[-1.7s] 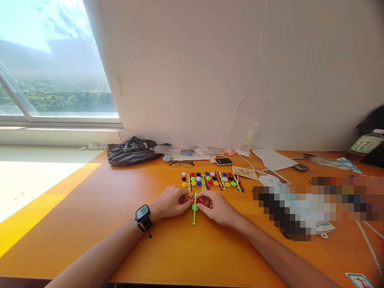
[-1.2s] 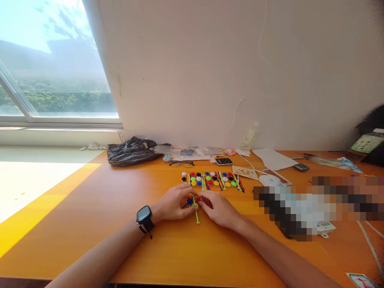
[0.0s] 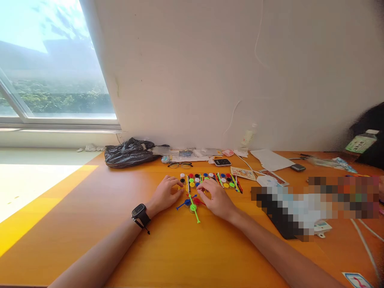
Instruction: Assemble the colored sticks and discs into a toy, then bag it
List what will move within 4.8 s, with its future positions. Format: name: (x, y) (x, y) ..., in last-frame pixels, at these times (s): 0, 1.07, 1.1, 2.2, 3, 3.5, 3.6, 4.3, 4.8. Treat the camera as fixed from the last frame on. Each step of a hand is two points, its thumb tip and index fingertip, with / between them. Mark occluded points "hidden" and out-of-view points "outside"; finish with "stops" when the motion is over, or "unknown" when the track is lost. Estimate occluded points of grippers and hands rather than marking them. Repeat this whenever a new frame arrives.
yellow disc: (182, 186) (180, 187) (180, 187) (183, 181) (186, 186) (188, 190) (189, 191) (190, 192) (190, 195)
yellow stick: (187, 183) (187, 184) (187, 184) (200, 183) (194, 188) (186, 193) (187, 194) (189, 195) (190, 196)
left hand: (182, 190)/(183, 189) (181, 188)/(182, 185) (181, 188)/(182, 184) (187, 184)/(186, 180) (190, 192)/(189, 184) (194, 196)/(191, 189) (194, 196)/(191, 189) (195, 199)/(193, 192) (194, 199)/(195, 195)
right hand: (199, 190)/(198, 193) (186, 182)/(186, 184) (187, 182)/(186, 184) (201, 182)/(203, 187) (197, 191)/(193, 196) (196, 194)/(197, 201) (196, 194)/(197, 201) stops

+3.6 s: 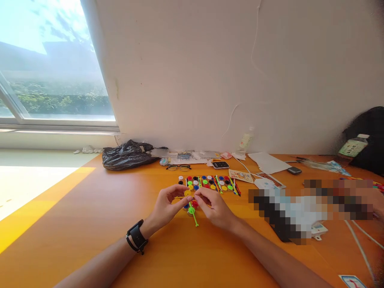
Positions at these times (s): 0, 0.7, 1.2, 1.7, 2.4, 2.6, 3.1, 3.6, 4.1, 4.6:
yellow disc: (187, 193) (188, 194) (188, 197) (189, 199) (192, 196) (190, 195) (184, 187) (158, 166) (153, 166) (167, 176)
yellow stick: (185, 196) (188, 198) (188, 198) (189, 200) (191, 199) (192, 197) (185, 189) (158, 167) (153, 165) (165, 175)
left hand: (192, 198)/(189, 191) (194, 201)/(191, 194) (193, 201)/(193, 197) (193, 203)/(191, 202) (191, 197)/(194, 192) (190, 196)/(191, 192) (186, 189)/(185, 185) (156, 168)/(155, 165) (152, 169)/(150, 163) (169, 176)/(169, 174)
right hand: (195, 196)/(196, 203) (196, 197)/(196, 200) (196, 199)/(194, 202) (196, 200)/(195, 205) (198, 193)/(197, 198) (203, 187)/(197, 183) (206, 187)/(210, 213) (203, 187)/(203, 212) (202, 187)/(202, 212) (200, 189)/(202, 211)

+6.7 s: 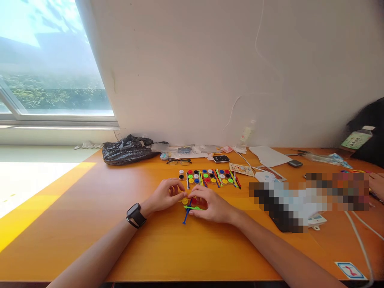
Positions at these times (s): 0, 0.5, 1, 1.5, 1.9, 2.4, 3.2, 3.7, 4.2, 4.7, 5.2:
black stick: (187, 180) (187, 180) (187, 180) (187, 180) (187, 180) (185, 183) (182, 184) (180, 184) (180, 185) (193, 185) (199, 187)
white stick: (188, 181) (188, 181) (188, 181) (188, 181) (188, 181) (185, 181) (181, 184) (179, 184) stops
left hand: (189, 194)/(184, 195) (190, 198)/(190, 199) (190, 197)/(189, 203) (184, 185)/(185, 190) (183, 186)/(191, 191) (184, 185)/(188, 192) (181, 186)/(180, 189) (178, 185)/(179, 188) (186, 186)/(183, 184) (180, 180)/(183, 175) (179, 183)/(182, 181)
right hand: (191, 212)/(189, 204) (198, 210)/(201, 209) (195, 208)/(199, 209) (197, 193)/(196, 195) (196, 191)/(193, 194) (194, 193)/(194, 199) (195, 192)/(196, 200) (195, 192)/(196, 200) (197, 192)/(188, 179) (201, 184)/(194, 178) (202, 182)/(197, 180)

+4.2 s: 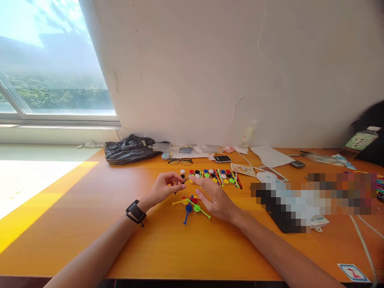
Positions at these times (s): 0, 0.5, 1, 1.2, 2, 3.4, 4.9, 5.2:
black stick: (182, 185) (194, 185) (200, 187) (202, 183) (197, 176) (193, 188) stops
black disc: (182, 176) (182, 176) (180, 179) (179, 180) (181, 176) (188, 185) stops
left hand: (187, 186)/(184, 184) (182, 180)/(184, 174) (181, 183)/(184, 181) (179, 182)/(181, 182) (184, 179)/(182, 173) (192, 191)/(191, 183) (189, 189)/(191, 186) (189, 187)/(190, 185)
right hand: (199, 192)/(189, 179) (203, 184)/(196, 178) (203, 182)/(199, 180) (202, 182)/(198, 182) (205, 180)/(201, 182) (199, 189)/(196, 189) (201, 186)/(195, 180) (204, 185)/(198, 188)

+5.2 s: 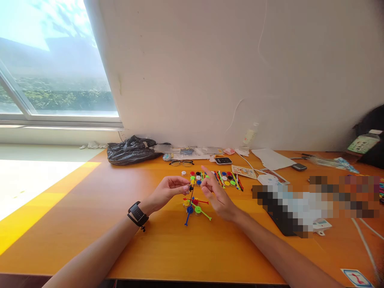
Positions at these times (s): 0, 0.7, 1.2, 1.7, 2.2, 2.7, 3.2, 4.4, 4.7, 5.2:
black stick: (193, 190) (179, 172) (175, 171) (185, 179) (192, 187) (190, 184) (191, 184) (186, 175) (177, 171) (182, 173)
black disc: (191, 188) (178, 172) (173, 173) (185, 180) (190, 185) (189, 183) (189, 183) (185, 175) (179, 171) (183, 173)
left hand: (190, 188)/(191, 186) (178, 172)/(177, 171) (175, 172)/(172, 173) (185, 180)/(187, 176) (190, 186)/(192, 183) (188, 184)/(190, 181) (188, 184)/(191, 181) (182, 177)/(183, 170) (170, 167)/(178, 169) (183, 176)/(182, 174)
right hand: (204, 186)/(199, 189) (209, 183)/(209, 206) (207, 184)/(208, 207) (200, 186)/(197, 181) (201, 188)/(201, 171) (211, 180)/(211, 199) (201, 189)/(193, 182) (217, 168)/(211, 193) (216, 169)/(208, 192) (214, 170)/(206, 194)

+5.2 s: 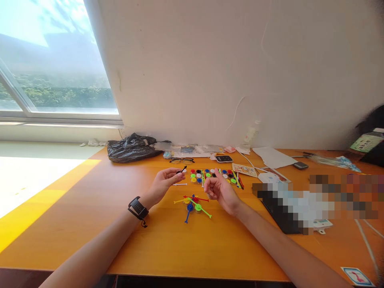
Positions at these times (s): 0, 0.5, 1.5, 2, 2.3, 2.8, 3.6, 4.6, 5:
black stick: (182, 171) (187, 180) (189, 189) (190, 192) (190, 196) (187, 193) (189, 193) (190, 195) (191, 196)
black disc: (184, 171) (185, 180) (187, 189) (188, 191) stops
left hand: (183, 174)/(183, 172) (188, 183)/(188, 178) (191, 187)/(191, 188) (193, 191)/(193, 189) (193, 192)/(192, 193) (187, 189)/(187, 196) (189, 194)/(189, 191) (185, 192)/(191, 193) (182, 189)/(189, 192)
right hand: (215, 169)/(207, 192) (200, 183)/(199, 182) (196, 192)/(191, 194) (194, 195)/(189, 194) (195, 196)/(189, 194) (196, 193)/(191, 195) (196, 193)/(189, 194) (197, 195)/(191, 197) (197, 197)/(189, 197)

